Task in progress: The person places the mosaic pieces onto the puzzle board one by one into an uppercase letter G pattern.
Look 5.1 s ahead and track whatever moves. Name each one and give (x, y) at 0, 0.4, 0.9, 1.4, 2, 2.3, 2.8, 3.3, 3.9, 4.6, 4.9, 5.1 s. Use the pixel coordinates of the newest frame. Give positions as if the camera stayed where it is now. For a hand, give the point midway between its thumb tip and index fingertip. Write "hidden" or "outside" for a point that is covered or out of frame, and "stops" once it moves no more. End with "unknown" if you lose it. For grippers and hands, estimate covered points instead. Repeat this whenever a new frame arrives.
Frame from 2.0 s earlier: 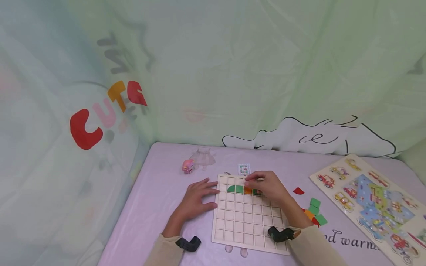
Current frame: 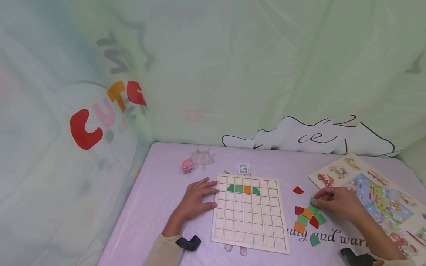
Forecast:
green square tile: (314, 202) (314, 201) (314, 201) (313, 201) (300, 194) (284, 194) (261, 191) (243, 191) (235, 195) (230, 196) stops
right hand: (323, 200) (323, 200) (323, 200) (322, 200) (308, 193) (294, 192) (271, 189) (255, 191) (245, 192) (241, 194) stops

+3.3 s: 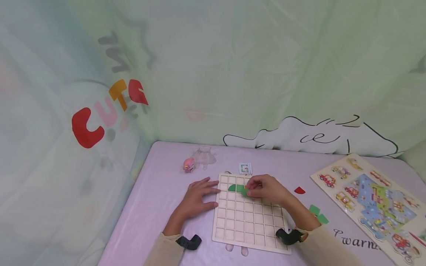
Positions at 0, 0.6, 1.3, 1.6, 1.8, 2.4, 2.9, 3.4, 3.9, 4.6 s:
green square tile: (244, 191) (236, 194) (232, 196) stops
right hand: (256, 191) (246, 192) (243, 194) (243, 194) (243, 195) (244, 195) (254, 194) (286, 200) (313, 208) (316, 214)

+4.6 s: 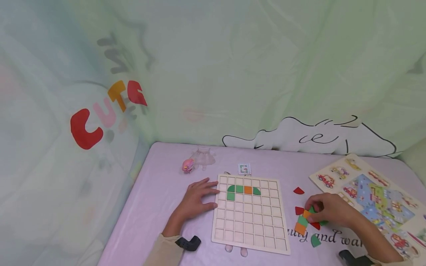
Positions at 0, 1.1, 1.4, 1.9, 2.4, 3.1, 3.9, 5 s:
orange square tile: (307, 214) (300, 209) (289, 207) (267, 204) (245, 204) (233, 204) (230, 205) (230, 205)
right hand: (315, 214) (309, 210) (298, 206) (278, 202) (257, 202) (246, 202) stops

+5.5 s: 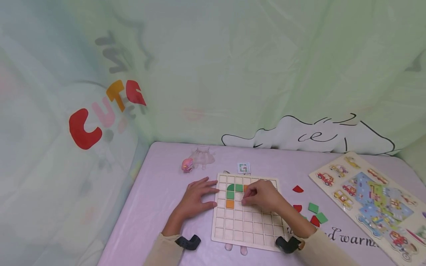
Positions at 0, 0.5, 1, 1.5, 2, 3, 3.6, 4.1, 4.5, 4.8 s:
green square tile: (313, 208) (313, 208) (313, 208) (313, 208) (312, 207) (312, 207) (284, 203) (254, 203) (238, 208) (232, 211)
right hand: (253, 201) (280, 202) (306, 206) (318, 206) (321, 206) (321, 205) (295, 200) (263, 200) (249, 206) (244, 209)

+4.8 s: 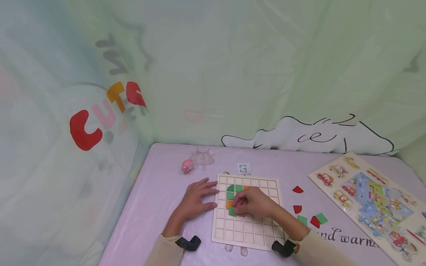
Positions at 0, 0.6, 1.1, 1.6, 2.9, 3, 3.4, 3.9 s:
right hand: (244, 209) (241, 213) (240, 213) (241, 213) (268, 200) (274, 197) (297, 189) (304, 189)

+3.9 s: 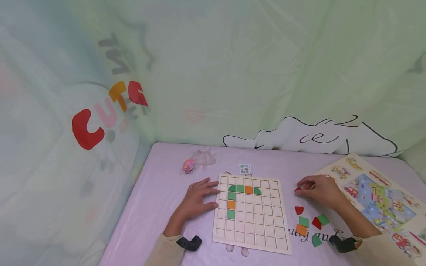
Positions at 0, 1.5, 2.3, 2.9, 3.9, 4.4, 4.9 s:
red quarter-circle tile: (298, 189) (290, 189) (252, 206) (233, 219) (230, 225) stops
right hand: (306, 189) (297, 191) (263, 204) (244, 216) (242, 222) stops

